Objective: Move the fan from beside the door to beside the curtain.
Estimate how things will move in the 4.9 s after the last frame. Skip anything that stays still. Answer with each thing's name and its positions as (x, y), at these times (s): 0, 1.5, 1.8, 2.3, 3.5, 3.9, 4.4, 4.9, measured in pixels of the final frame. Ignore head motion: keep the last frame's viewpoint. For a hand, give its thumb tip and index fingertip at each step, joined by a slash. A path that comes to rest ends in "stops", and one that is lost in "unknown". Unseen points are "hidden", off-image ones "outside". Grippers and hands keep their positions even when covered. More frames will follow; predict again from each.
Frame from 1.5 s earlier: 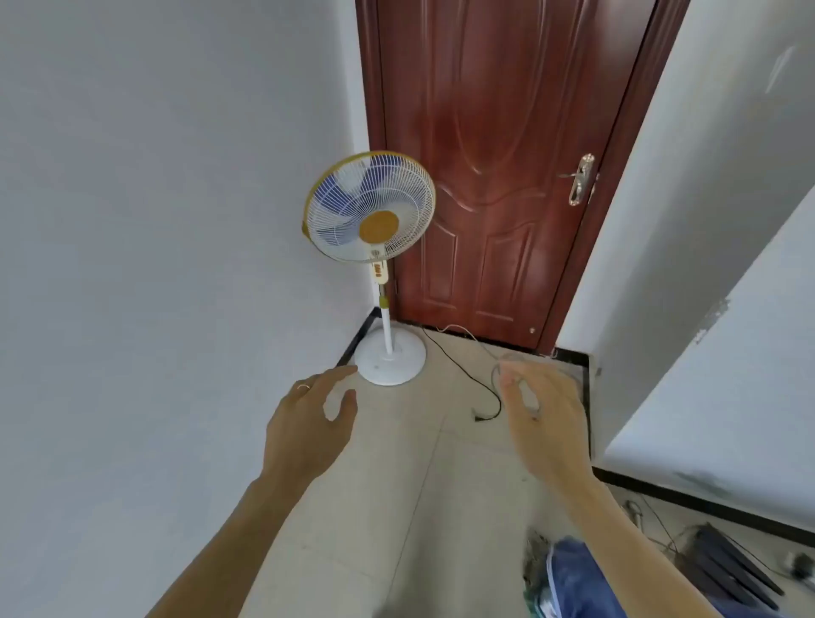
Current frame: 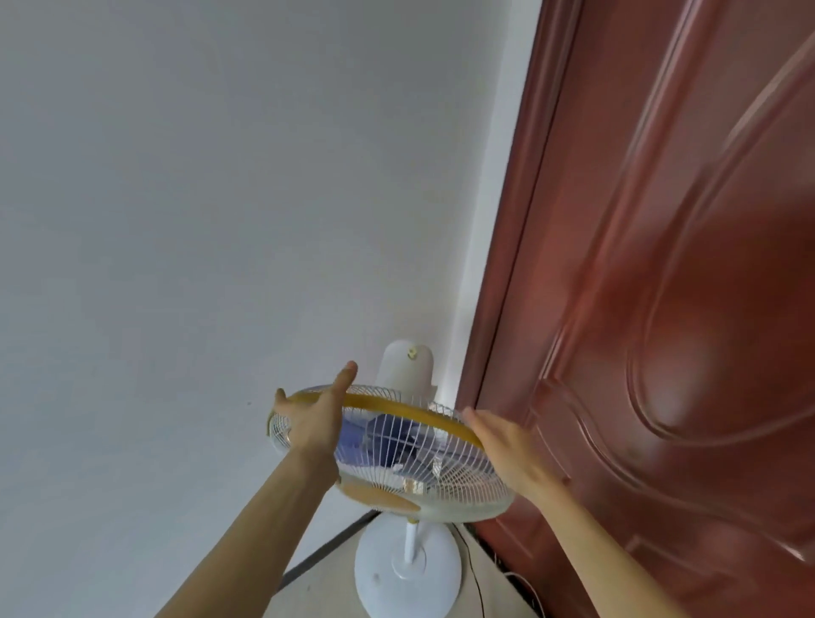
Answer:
white and yellow pedestal fan: (401, 452) (271, 544) (247, 560) (258, 548) outside outside hidden hidden
black fan power cord with plug: (474, 573) (474, 573) (474, 573) (474, 573) (376, 503) (335, 568) outside hidden
left hand: (355, 365)/(285, 385) (115, 606)/(39, 561) (69, 594)/outside (348, 518)/(307, 549) (226, 575)/(208, 588) outside unknown
right hand: (469, 406)/(452, 424) (267, 493)/(259, 444) (253, 491)/(253, 441) (249, 482)/(250, 438) (333, 558)/(333, 564) outside/(296, 616) outside unknown

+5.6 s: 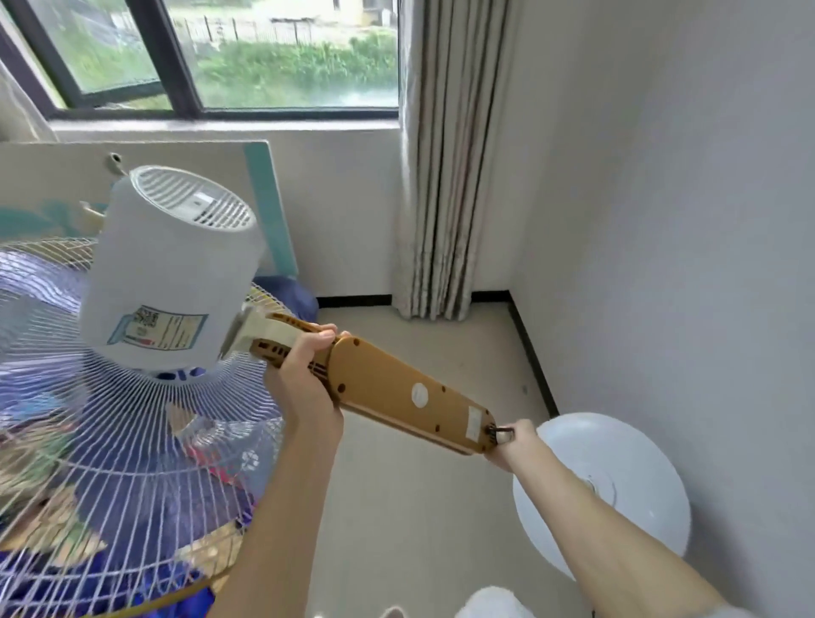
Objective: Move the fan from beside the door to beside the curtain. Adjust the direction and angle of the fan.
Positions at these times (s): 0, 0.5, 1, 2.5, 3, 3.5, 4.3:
white and yellow pedestal fan: (255, 334) (326, 204) (355, 178) (425, 204) (460, 179) (476, 153) (465, 124)
black fan power cord with plug: (502, 431) (497, 271) (457, 193) (496, 202) (512, 176) (503, 153) (466, 105)
left hand: (333, 338)/(330, 328) (385, 186)/(381, 186) (393, 153)/(390, 156) (466, 174)/(457, 179) (490, 165)/(493, 165) (532, 98)/(533, 94) (445, 107)/(448, 97)
right hand: (509, 433)/(507, 435) (475, 294)/(471, 297) (460, 242)/(454, 237) (469, 222)/(464, 225) (489, 187)/(486, 181) (514, 156)/(513, 150) (478, 128)/(498, 115)

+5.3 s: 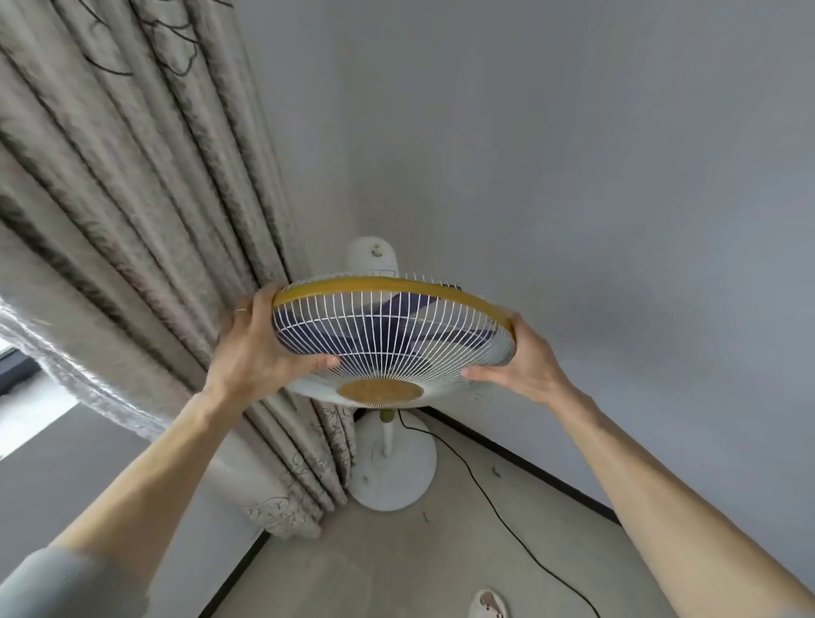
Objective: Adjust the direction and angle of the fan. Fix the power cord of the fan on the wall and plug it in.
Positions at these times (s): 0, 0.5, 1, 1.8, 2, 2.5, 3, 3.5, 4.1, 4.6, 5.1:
white and yellow pedestal fan: (385, 363) (375, 373) (287, 400) (287, 400) (287, 400) (338, 405) (356, 402) (371, 403) (371, 365) stops
black fan power cord with plug: (503, 522) (503, 522) (503, 522) (503, 522) (503, 522) (417, 444) (414, 441) (421, 433) (478, 425) (483, 397) (477, 386)
left hand: (338, 361)/(279, 286) (330, 388)/(224, 346) (429, 463)/(385, 463) (433, 478)/(415, 463) (413, 469)/(391, 458) (393, 441)/(381, 437) (396, 431)/(389, 430) (398, 428)/(389, 428) (472, 427)/(469, 419) (455, 395)/(454, 393) (472, 389)/(466, 387)
right hand: (459, 376)/(484, 312) (456, 380)/(480, 321) (510, 401)/(517, 365) (473, 464)/(481, 447) (451, 471)/(466, 454) (428, 467)/(436, 475) (428, 472)/(432, 478) (434, 460)/(441, 462) (484, 427)/(481, 435) (499, 411)/(498, 413) (489, 387)/(489, 388)

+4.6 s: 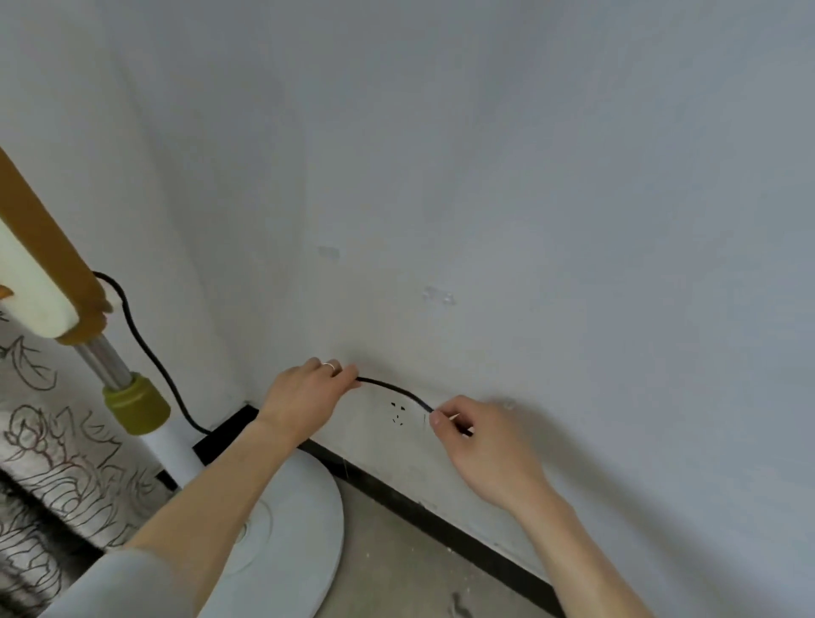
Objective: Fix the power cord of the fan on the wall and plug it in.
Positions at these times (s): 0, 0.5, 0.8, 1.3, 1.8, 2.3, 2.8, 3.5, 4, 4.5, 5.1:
black fan power cord with plug: (397, 389) (368, 348) (338, 332) (305, 264) (310, 249) (323, 253) (355, 281) (420, 310) (419, 299) (419, 300) (439, 294)
left hand: (340, 394)/(334, 387) (360, 354)/(354, 359) (329, 330)/(324, 330) (296, 274)/(285, 279) (291, 252)/(282, 261) (281, 254)/(278, 259) (339, 328)/(390, 321) (400, 291)/(392, 292) (399, 284)/(393, 291) (402, 291)/(398, 293) (401, 282)/(398, 282)
right hand: (433, 413)/(431, 423) (400, 344)/(405, 354) (372, 329)/(383, 341) (334, 249)/(343, 252) (347, 238)/(359, 243) (365, 279)/(368, 274) (381, 386)/(386, 395) (457, 313)/(469, 320) (452, 272)/(466, 279) (432, 257)/(451, 260) (490, 297)/(489, 302)

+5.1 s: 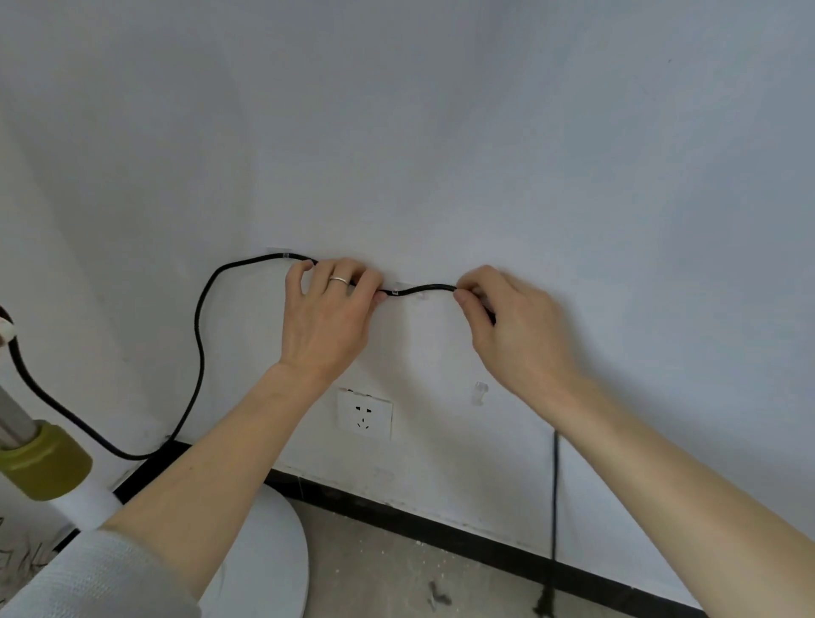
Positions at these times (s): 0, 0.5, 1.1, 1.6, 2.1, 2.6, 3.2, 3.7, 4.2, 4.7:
black fan power cord with plug: (418, 289) (417, 294) (427, 298) (428, 302) (429, 301) (428, 299) (421, 293) (424, 275) (456, 283) (505, 338)
left hand: (369, 281)/(363, 281) (367, 276)/(360, 273) (430, 344)/(460, 335) (453, 376)/(454, 357) (467, 377)/(457, 365) (471, 365)/(461, 362) (418, 372)/(465, 365) (373, 565)/(379, 506) (397, 550)/(391, 545) (355, 494)/(354, 495)
right hand: (466, 288)/(464, 293) (451, 346)/(456, 330) (480, 410)/(472, 422) (486, 437)/(479, 459) (499, 419)/(492, 441) (498, 440)/(483, 451) (468, 433)/(473, 472) (461, 483)/(463, 494) (446, 465)/(438, 486) (417, 469)/(411, 481)

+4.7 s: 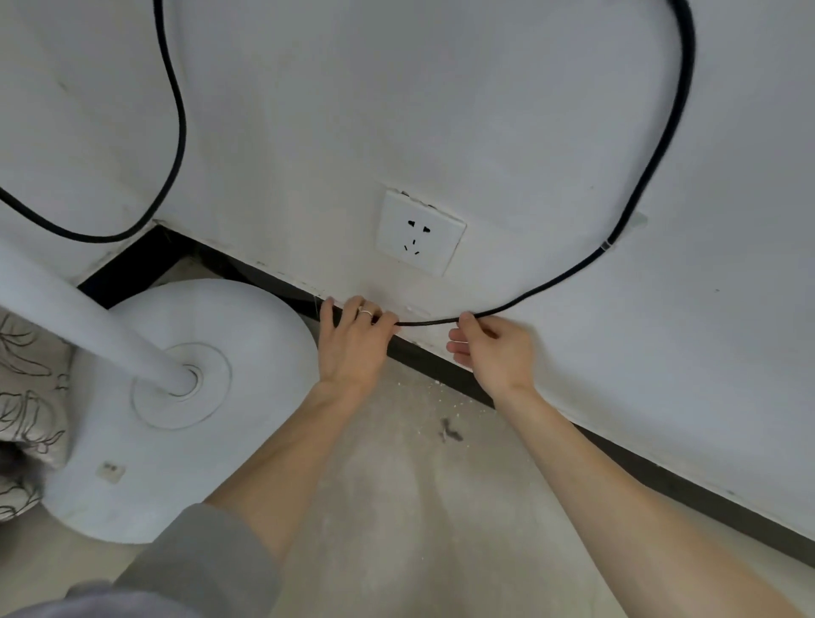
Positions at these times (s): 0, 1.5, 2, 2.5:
black fan power cord with plug: (656, 159) (681, 107) (670, 116) (652, 107)
left hand: (383, 327)/(381, 329) (389, 312)/(379, 305) (397, 297)/(366, 280) (391, 295)/(378, 283)
right hand: (467, 316)/(457, 328) (455, 310)/(439, 330) (472, 328)/(455, 346) (481, 334)/(467, 354)

